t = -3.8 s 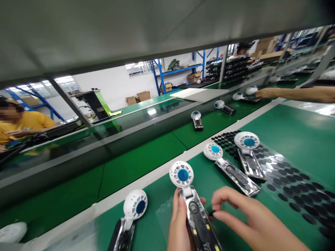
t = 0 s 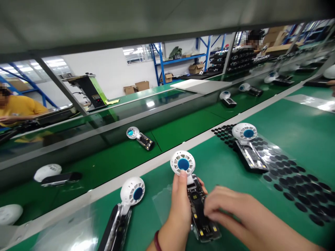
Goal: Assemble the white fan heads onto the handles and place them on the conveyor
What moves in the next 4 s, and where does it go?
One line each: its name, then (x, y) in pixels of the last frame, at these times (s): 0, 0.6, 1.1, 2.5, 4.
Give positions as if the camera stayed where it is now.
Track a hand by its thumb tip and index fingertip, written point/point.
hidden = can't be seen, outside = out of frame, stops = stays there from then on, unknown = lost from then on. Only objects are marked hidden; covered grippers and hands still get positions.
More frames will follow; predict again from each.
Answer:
left hand: (181, 168)/(195, 177) (187, 169)/(191, 166) (185, 168)/(189, 164) (186, 167)/(190, 164) (185, 170)/(194, 171)
right hand: (209, 205)/(205, 217) (203, 190)/(199, 200) (202, 191)/(195, 199) (201, 191)/(193, 199) (203, 194)/(193, 178)

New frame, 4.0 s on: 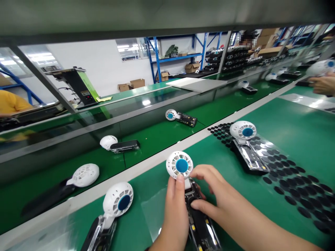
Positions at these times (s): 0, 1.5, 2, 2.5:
white-headed handheld fan with black handle: (191, 199) (174, 110) stops
white-headed handheld fan with black handle: (119, 145) (175, 166) (186, 181) (187, 182)
left hand: (179, 173)/(189, 173) (174, 164)/(177, 162) (197, 189)/(175, 164) (201, 195)/(174, 169)

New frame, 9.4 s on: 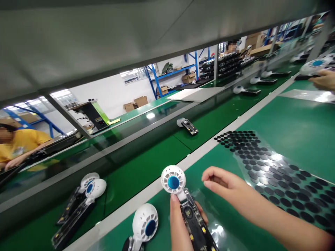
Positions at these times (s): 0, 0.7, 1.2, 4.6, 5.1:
white-headed handheld fan with black handle: (186, 208) (190, 206) (205, 207) outside (318, 156)
pair of white-headed handheld fans: (81, 206) (81, 206) (81, 206) (81, 206) (162, 148)
left hand: (174, 190)/(200, 209) (180, 194)/(214, 227) (191, 200)/(214, 220) unknown
right hand: (203, 181)/(204, 185) (201, 187)/(190, 173) (211, 194)/(195, 166) outside (298, 155)/(295, 132)

